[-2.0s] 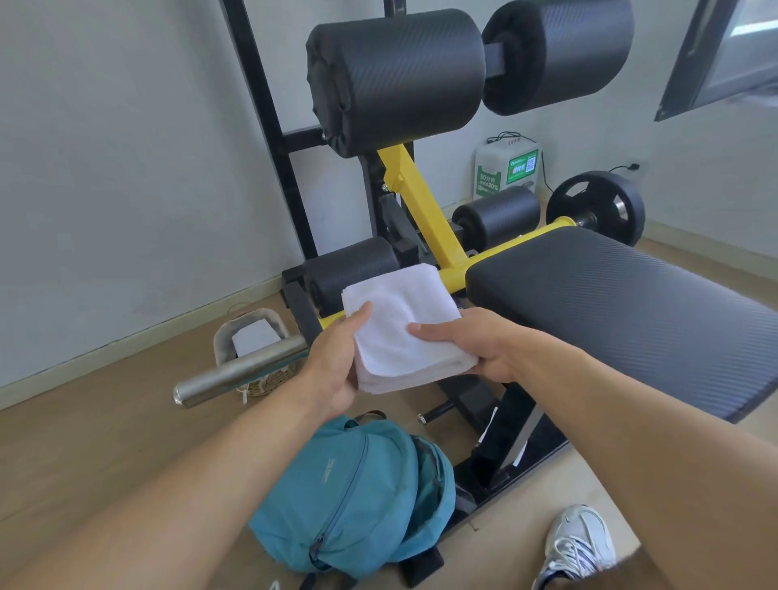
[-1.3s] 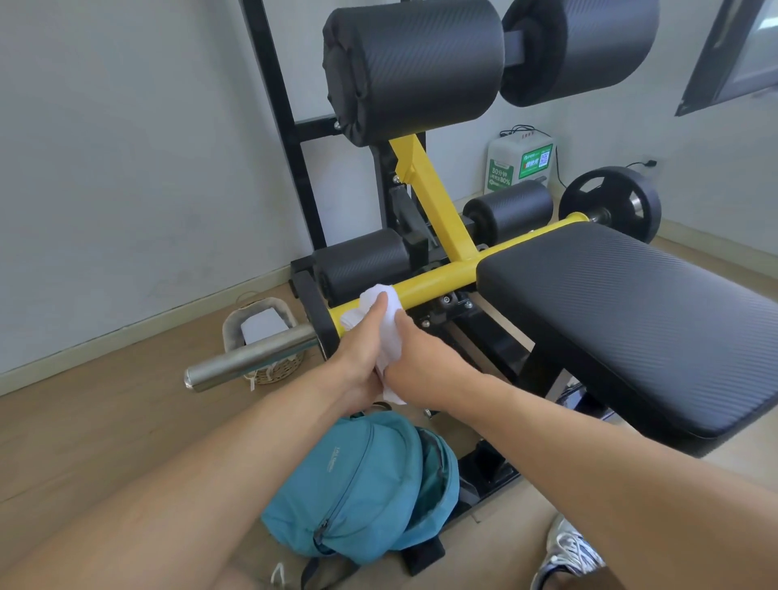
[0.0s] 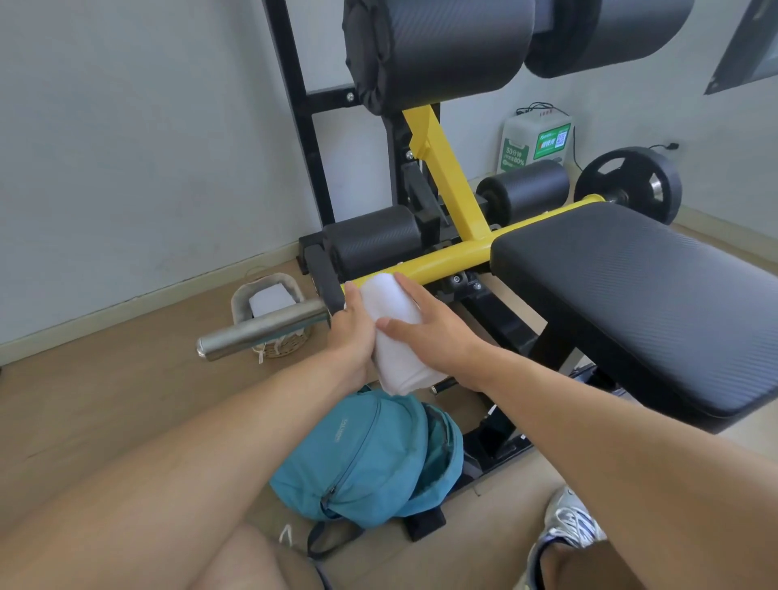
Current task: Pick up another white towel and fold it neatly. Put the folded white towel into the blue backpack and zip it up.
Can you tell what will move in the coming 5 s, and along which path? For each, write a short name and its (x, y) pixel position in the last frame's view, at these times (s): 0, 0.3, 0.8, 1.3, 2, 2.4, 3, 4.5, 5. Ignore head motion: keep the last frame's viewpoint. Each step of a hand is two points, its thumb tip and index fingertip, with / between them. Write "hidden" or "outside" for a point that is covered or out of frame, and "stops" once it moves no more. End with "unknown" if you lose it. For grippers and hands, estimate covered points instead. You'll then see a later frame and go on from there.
white towel: (396, 337) (421, 351) (440, 425) (426, 436) (429, 420) (394, 426) (397, 440) hidden hidden
blue backpack: (368, 456) (368, 456) (368, 456) (374, 423) (367, 427) (339, 425) (325, 423) (330, 430) (294, 421)
left hand: (347, 281)/(373, 310) (370, 312)/(371, 332) (424, 485)/(402, 441) (410, 497)/(385, 455) (348, 407)/(345, 414) (360, 400)/(351, 424) (375, 407)/(364, 427) (343, 406)/(323, 423) (339, 414)/(316, 425)
right hand: (380, 316)/(398, 270) (415, 336)/(425, 291) (437, 418)/(440, 381) (425, 426)/(434, 393) (431, 409)/(446, 380) (396, 415)/(422, 391) (437, 424)/(462, 405) (373, 404)/(365, 389) (359, 410)/(359, 411)

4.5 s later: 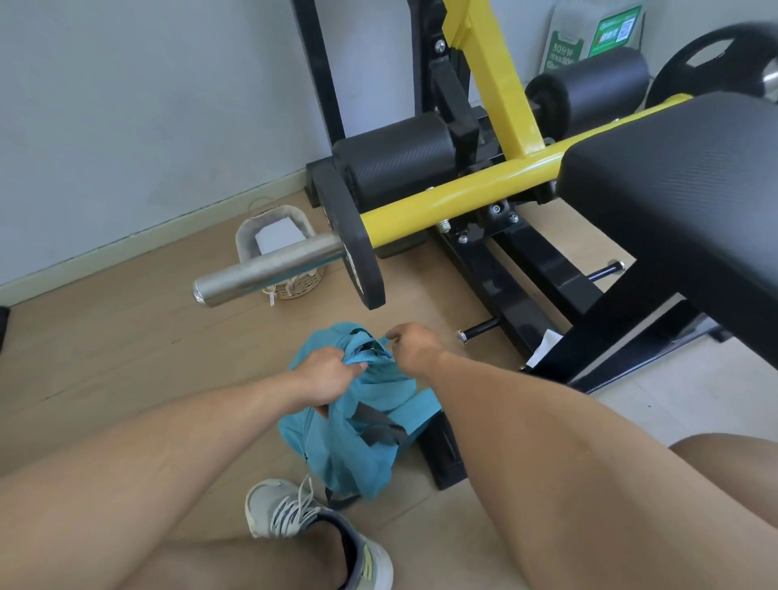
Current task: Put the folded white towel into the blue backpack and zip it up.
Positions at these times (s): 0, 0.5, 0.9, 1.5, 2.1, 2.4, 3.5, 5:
blue backpack: (359, 411) (347, 411) (344, 413) (308, 384) (521, 392) (551, 323) (434, 337) (381, 322)
left hand: (365, 358)/(344, 378) (361, 367)/(336, 380) (365, 356)/(345, 375) (303, 288)/(262, 305) (556, 240)/(531, 281) (656, 203)/(589, 255) (429, 191)/(393, 222) (309, 126)/(309, 128)
right hand: (399, 354)/(389, 337) (382, 359)/(381, 359) (392, 341)/(392, 338) (361, 278)/(369, 302) (444, 86)/(455, 129) (491, 52)/(517, 121) (548, 94)/(539, 162) (470, 262)/(471, 274)

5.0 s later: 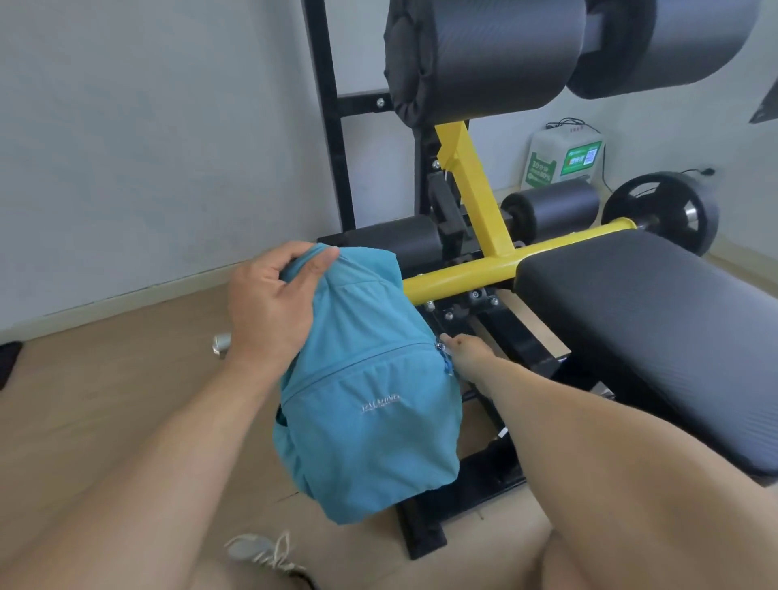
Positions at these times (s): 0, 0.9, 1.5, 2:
blue backpack: (367, 383) (260, 409) (305, 404) (308, 406)
left hand: (331, 248)/(331, 250) (236, 304)/(234, 290) (255, 325)/(243, 304) (265, 351)/(266, 327)
right hand: (446, 339)/(448, 349) (281, 354)/(290, 330) (352, 330)/(336, 319) (312, 351)/(308, 345)

